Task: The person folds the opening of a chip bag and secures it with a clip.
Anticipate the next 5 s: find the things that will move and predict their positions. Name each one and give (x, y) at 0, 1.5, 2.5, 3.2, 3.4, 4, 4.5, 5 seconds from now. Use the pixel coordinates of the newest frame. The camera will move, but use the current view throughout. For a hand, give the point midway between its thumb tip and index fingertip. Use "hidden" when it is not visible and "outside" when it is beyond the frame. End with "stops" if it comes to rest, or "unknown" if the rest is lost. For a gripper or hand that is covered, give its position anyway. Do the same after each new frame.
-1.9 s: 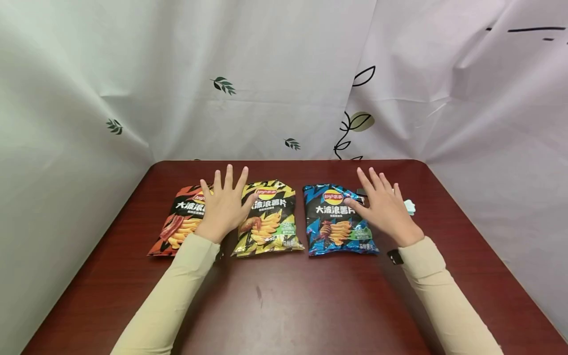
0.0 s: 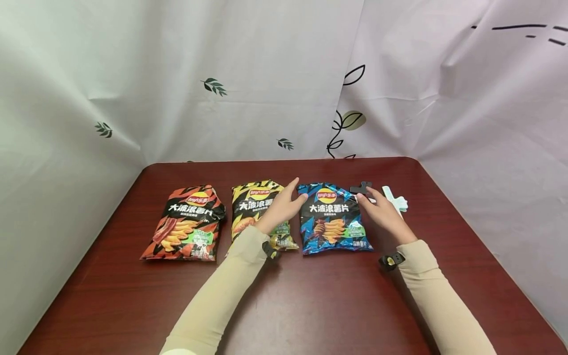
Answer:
left hand: (299, 185) (306, 195) (303, 193) (300, 192) (300, 192) (300, 192) (297, 192) (292, 192)
right hand: (361, 191) (355, 203) (356, 200) (359, 197) (359, 197) (360, 196) (357, 197) (354, 197)

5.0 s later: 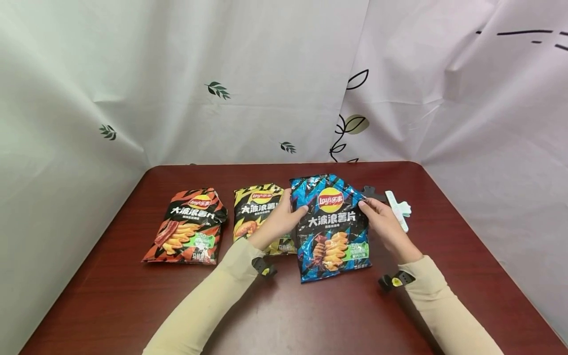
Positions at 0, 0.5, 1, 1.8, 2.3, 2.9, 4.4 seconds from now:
blue Lay's chip bag: (332, 228) (324, 230) (315, 233) (305, 237) (300, 243) (293, 248) (294, 252)
left hand: (294, 196) (286, 198) (277, 184) (278, 176) (286, 182) (287, 191) (284, 196)
right hand: (357, 201) (350, 206) (342, 209) (331, 212) (324, 214) (319, 219) (321, 223)

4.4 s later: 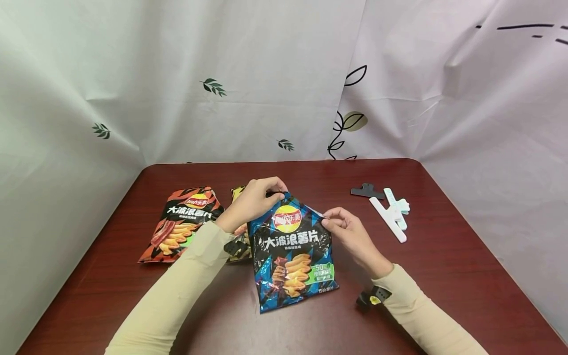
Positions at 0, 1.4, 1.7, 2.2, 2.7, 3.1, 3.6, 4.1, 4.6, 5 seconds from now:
left hand: (282, 195) (279, 201) (279, 204) (279, 204) (283, 208) stops

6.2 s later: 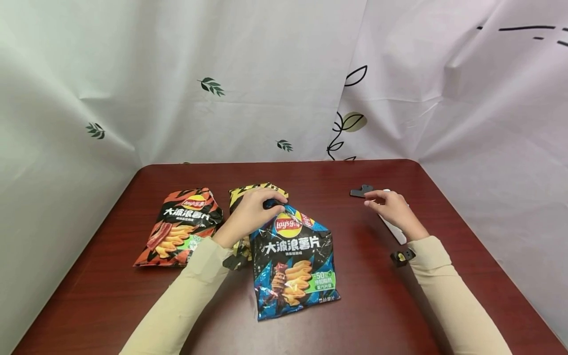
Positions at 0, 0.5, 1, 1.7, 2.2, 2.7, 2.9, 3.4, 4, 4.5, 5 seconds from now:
white bag clip: (390, 223) (390, 223) (390, 223) (390, 219) (391, 220) (394, 221) (394, 220) (394, 220) (392, 220) (387, 218) (378, 213)
right hand: (365, 201) (379, 201) (391, 204) (391, 210) (392, 212) (391, 211) (391, 210) (393, 211) (391, 212) (384, 208) (376, 204)

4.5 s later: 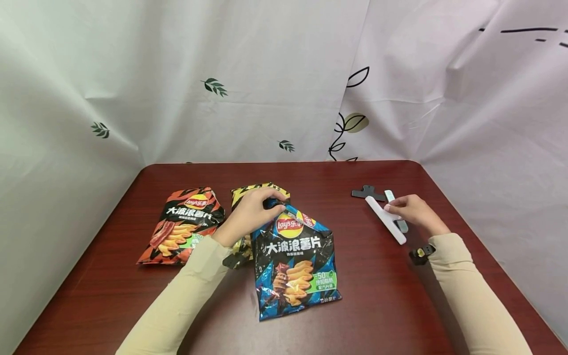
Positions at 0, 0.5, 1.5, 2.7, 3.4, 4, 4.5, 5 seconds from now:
white bag clip: (388, 218) (379, 213) (357, 204) (334, 206) (328, 210) (324, 211) (322, 215) (320, 217)
right hand: (386, 209) (377, 205) (355, 193) (329, 194) (321, 198) (319, 199) (315, 203) (313, 205)

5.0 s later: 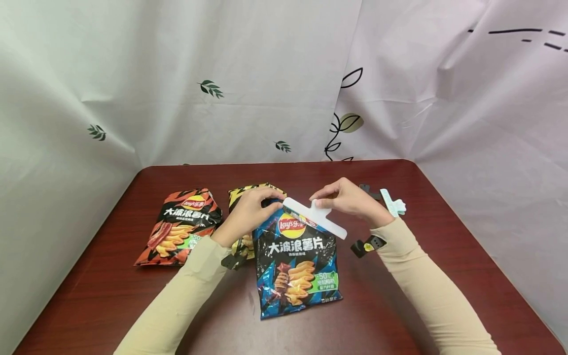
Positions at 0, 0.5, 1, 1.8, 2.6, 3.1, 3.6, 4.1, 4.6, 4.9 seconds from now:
blue Lay's chip bag: (296, 258) (297, 259) (299, 260) (299, 261) (298, 261) (298, 261) (300, 261) (304, 260) (311, 256) (315, 253)
white bag clip: (316, 215) (314, 217) (312, 218) (311, 219) (310, 220) (309, 220) (311, 221) (317, 219) (324, 218) (329, 216)
right hand: (309, 204) (307, 205) (305, 206) (304, 206) (301, 209) (300, 209) (303, 210) (309, 208) (316, 206) (322, 204)

